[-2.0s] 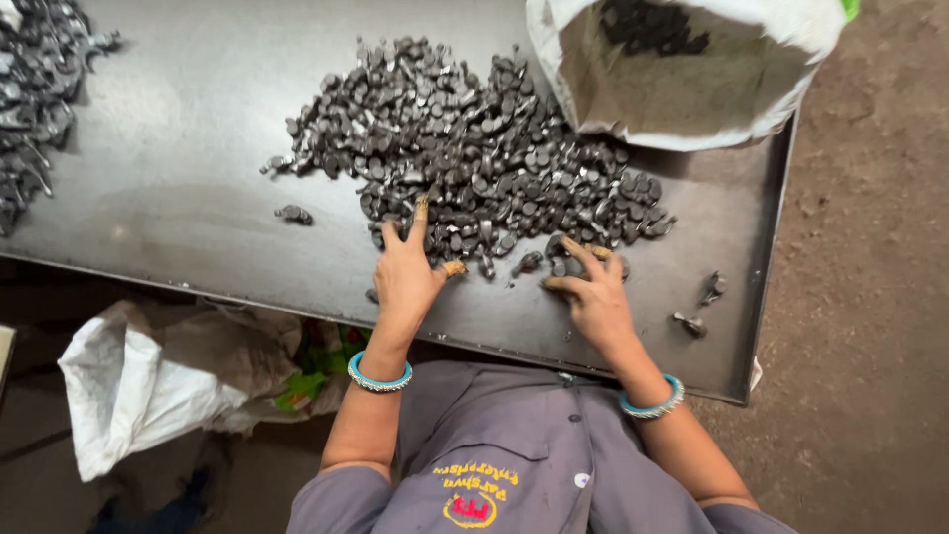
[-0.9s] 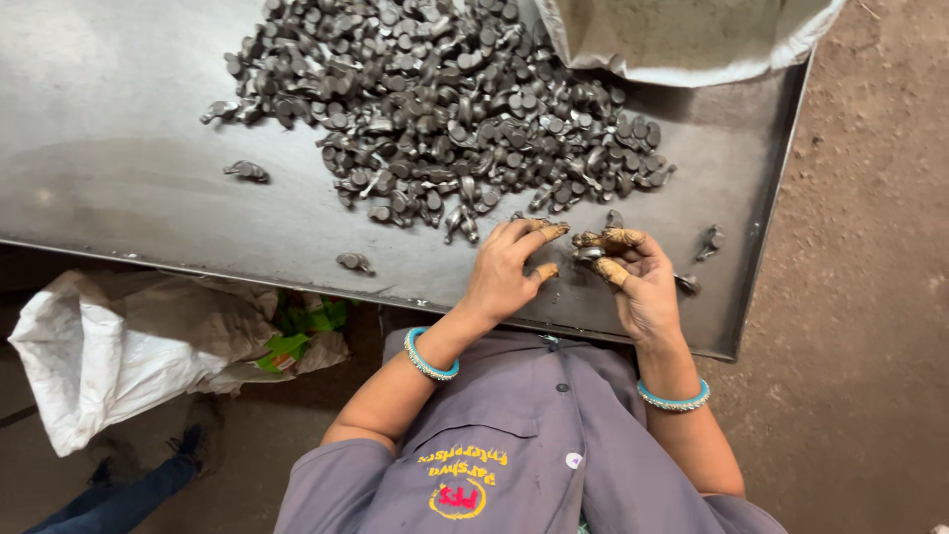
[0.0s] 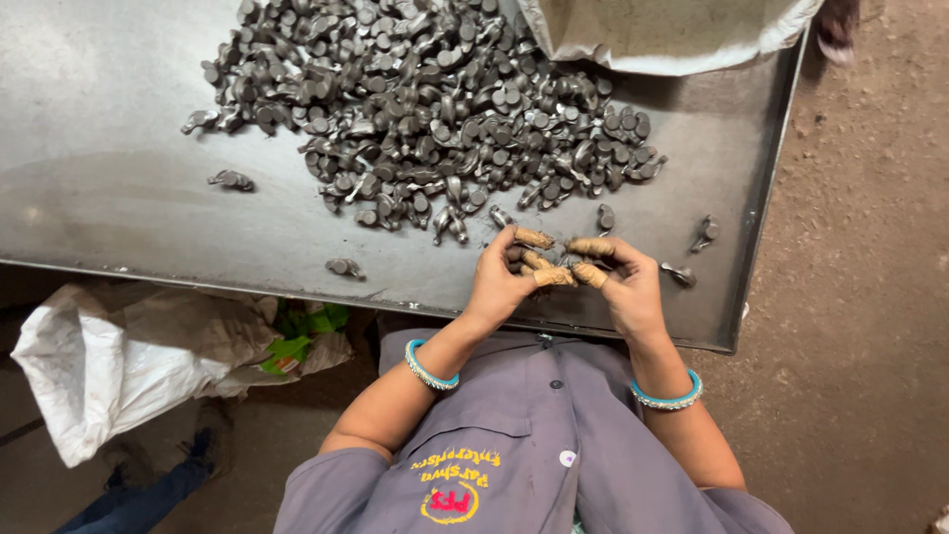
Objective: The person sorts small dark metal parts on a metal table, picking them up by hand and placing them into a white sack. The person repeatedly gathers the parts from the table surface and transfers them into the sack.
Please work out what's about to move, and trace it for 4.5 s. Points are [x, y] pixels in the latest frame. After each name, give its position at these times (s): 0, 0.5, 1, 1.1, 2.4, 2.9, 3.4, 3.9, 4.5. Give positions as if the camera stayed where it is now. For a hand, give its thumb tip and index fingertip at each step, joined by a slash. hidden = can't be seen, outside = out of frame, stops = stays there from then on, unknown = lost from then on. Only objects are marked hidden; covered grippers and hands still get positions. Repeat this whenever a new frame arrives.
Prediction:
small dark metal part: [569, 260] [698, 234] hidden hidden hidden hidden hidden hidden hidden
small dark metal part: [605, 218] [605, 218] [606, 225] [602, 230] hidden [667, 224] stops
handful of dark metal parts: hidden hidden hidden hidden hidden hidden [541, 258] [506, 254] [532, 251]
left hand: [559, 271]/[545, 242] [517, 255]/[501, 207] [549, 263]/[537, 217] [557, 267]/[546, 221] [545, 224]/[520, 180] [558, 242]/[535, 198] [534, 227]/[551, 237] [526, 244]/[528, 221] [547, 246]/[547, 209]
right hand: [583, 265]/[586, 243] [671, 229]/[684, 211] [612, 220]/[622, 204] [617, 224]/[628, 207] [594, 198]/[613, 174] [635, 239]/[629, 220] [589, 251]/[579, 231] [573, 240]/[565, 213] [604, 243]/[619, 212]

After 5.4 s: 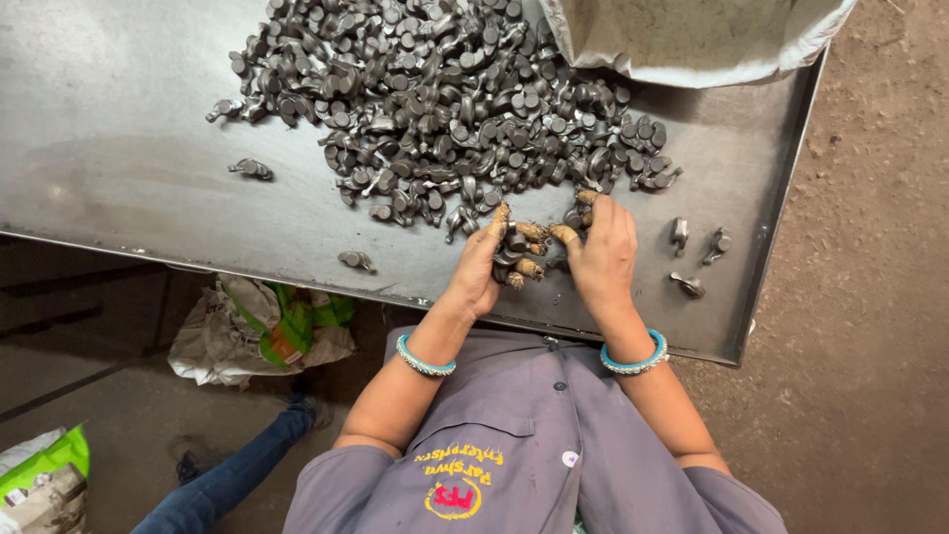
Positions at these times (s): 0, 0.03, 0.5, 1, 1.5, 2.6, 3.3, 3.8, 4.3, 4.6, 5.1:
handful of dark metal parts: [512, 254] [513, 254] [524, 257] [526, 256] [513, 248] outside hidden hidden hidden hidden hidden
handful of dark metal parts: hidden hidden hidden hidden hidden hidden [589, 234] [584, 253] [584, 257] [586, 255] [539, 222]
left hand: [498, 219]/[526, 231] [498, 219]/[525, 231] [512, 224]/[543, 234] [512, 220]/[542, 220] [498, 215]/[527, 211] outside [568, 256]/[559, 216] [559, 247]/[563, 244] [562, 254]/[562, 243] [566, 256]/[564, 239] [538, 191]/[556, 194]
right hand: [560, 230]/[590, 203] [563, 228]/[592, 205] [630, 243]/[617, 224] [588, 254]/[589, 226] [595, 257]/[605, 236] [555, 184]/[569, 143] [611, 233]/[622, 212] [610, 248]/[602, 236] [605, 261]/[605, 245] [608, 263]/[613, 242] [583, 201]/[603, 159]

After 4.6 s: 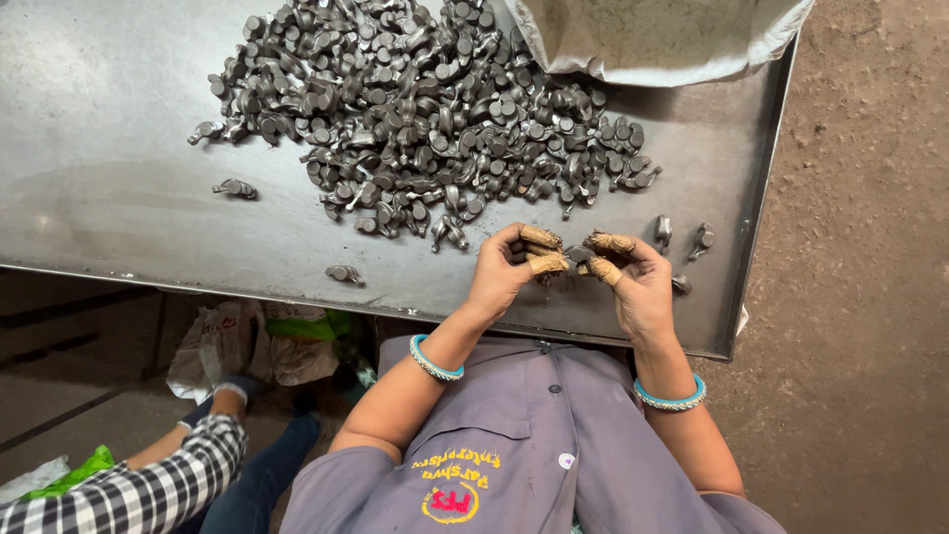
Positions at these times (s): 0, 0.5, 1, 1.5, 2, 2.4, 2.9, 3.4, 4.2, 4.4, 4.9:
handful of dark metal parts: [574, 257] [526, 226] [528, 240] [530, 254] [531, 268] [523, 261] [543, 270] [550, 277] [540, 250] [540, 248] [542, 258]
small dark metal part: hidden hidden hidden hidden hidden hidden [600, 255] [596, 258] [657, 258] [674, 258] [674, 258]
left hand: [554, 259]/[551, 241] [523, 195]/[540, 198] [546, 191]/[539, 149] [550, 232]/[545, 205] [528, 234]/[552, 243] [535, 247]/[542, 234] [570, 263]/[570, 249] [572, 267]/[572, 268] [563, 242]/[538, 179] [567, 243]/[545, 180] [566, 253]/[557, 209]
right hand: [595, 264]/[600, 242] [567, 203]/[584, 161] [577, 209]/[587, 180] [611, 267]/[623, 235] [578, 247]/[580, 227] [597, 260]/[595, 231] [619, 250]/[625, 235] [616, 255]/[614, 238] [608, 230]/[625, 199] [603, 212]/[615, 187] [616, 251]/[610, 236]

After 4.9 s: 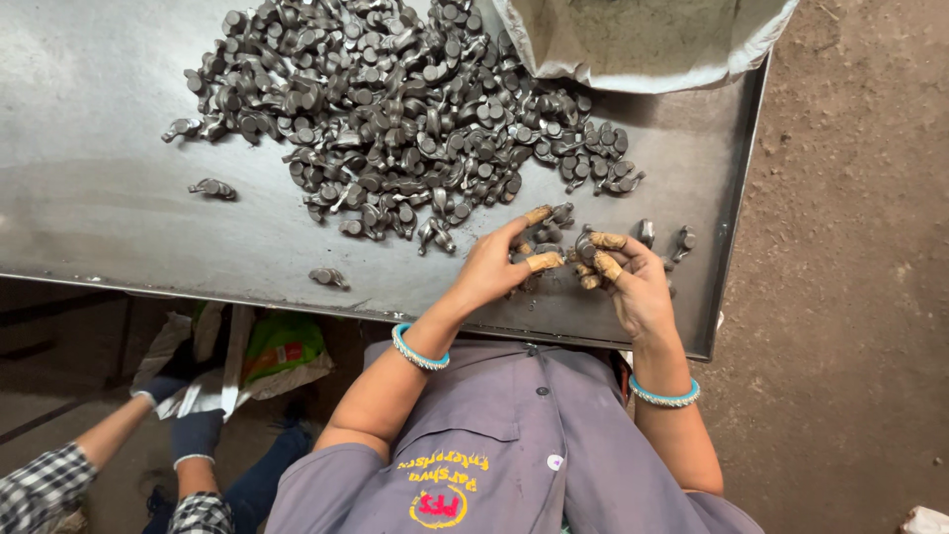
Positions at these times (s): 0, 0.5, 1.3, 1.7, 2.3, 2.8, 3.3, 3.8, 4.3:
handful of dark metal parts: [526, 261] [493, 259] [509, 257] [491, 227] outside [484, 234] [516, 272] [505, 263] [483, 246]
left hand: [551, 257]/[542, 212] [491, 222]/[518, 235] [536, 246]/[529, 229] [513, 198]/[514, 205] outside [505, 200]/[520, 206] [530, 250]/[536, 255] [505, 224]/[529, 242] [477, 211]/[499, 226]
right hand: [599, 255]/[593, 240] [570, 237]/[572, 210] [570, 242]/[573, 226] [558, 232]/[560, 203] [555, 229]/[550, 199] [576, 248]/[586, 226] [573, 260]/[574, 240] [563, 254]/[563, 240] [553, 244]/[558, 235]

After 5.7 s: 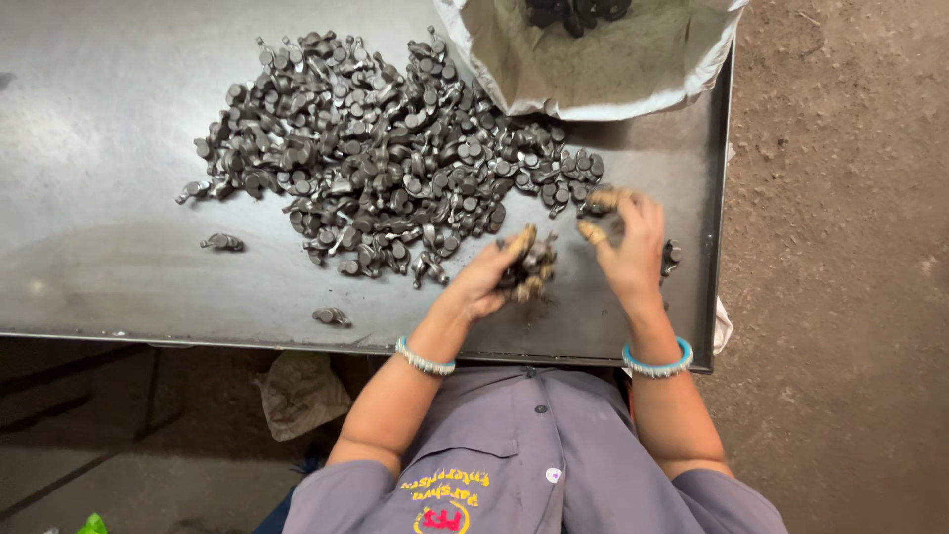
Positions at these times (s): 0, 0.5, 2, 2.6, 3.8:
handful of dark metal parts: [525, 267] [545, 27] hidden hidden hidden
handful of dark metal parts: hidden hidden [551, 280] [544, 291] [502, 275]
left hand: [525, 229]/[545, 244] [574, 28]/[557, 26] [539, 293]/[530, 270] [524, 276]/[532, 277] [506, 253]/[519, 258]
right hand: [581, 232]/[595, 204] [561, 248]/[579, 217] [574, 283]/[583, 259] [559, 294]/[564, 273] [560, 246]/[548, 224]

